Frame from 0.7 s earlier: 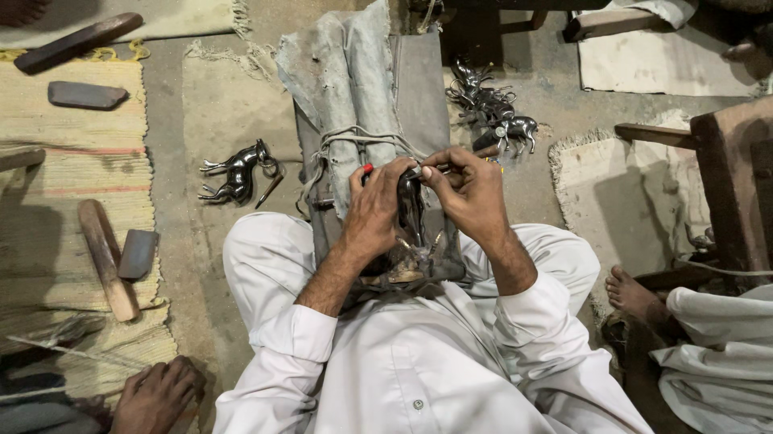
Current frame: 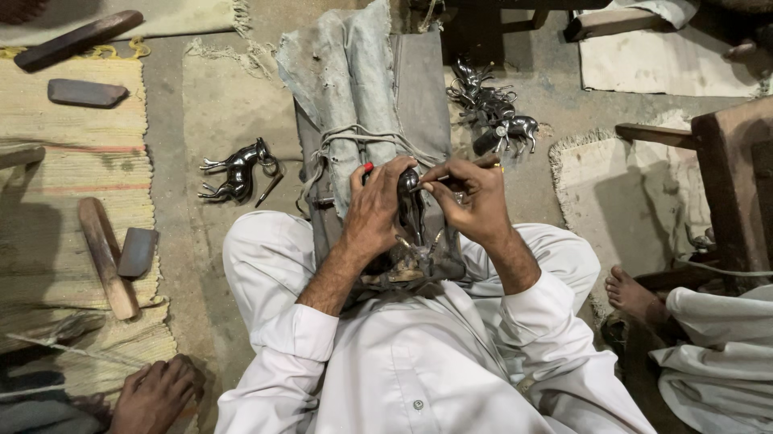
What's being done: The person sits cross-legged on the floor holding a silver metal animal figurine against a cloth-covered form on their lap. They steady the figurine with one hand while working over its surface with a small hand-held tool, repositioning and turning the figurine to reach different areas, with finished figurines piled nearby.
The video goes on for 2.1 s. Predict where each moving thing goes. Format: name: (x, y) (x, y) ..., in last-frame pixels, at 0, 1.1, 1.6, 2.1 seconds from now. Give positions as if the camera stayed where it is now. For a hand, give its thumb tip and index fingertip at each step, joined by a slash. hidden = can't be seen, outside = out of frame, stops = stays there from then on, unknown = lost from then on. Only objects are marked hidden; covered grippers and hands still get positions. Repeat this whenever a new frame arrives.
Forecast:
silver horned animal figurine: (412, 215) (454, 176) (578, 214) (636, 173)
small wooden-handled tool: (459, 171) (503, 147) (646, 164) (702, 121)
left hand: (414, 220)/(409, 158) (462, 180)/(464, 110) (575, 229)/(604, 144) (627, 186)/(655, 110)
right hand: (428, 186)/(424, 179) (479, 161)/(473, 154) (609, 160)/(605, 154) (666, 130)/(664, 125)

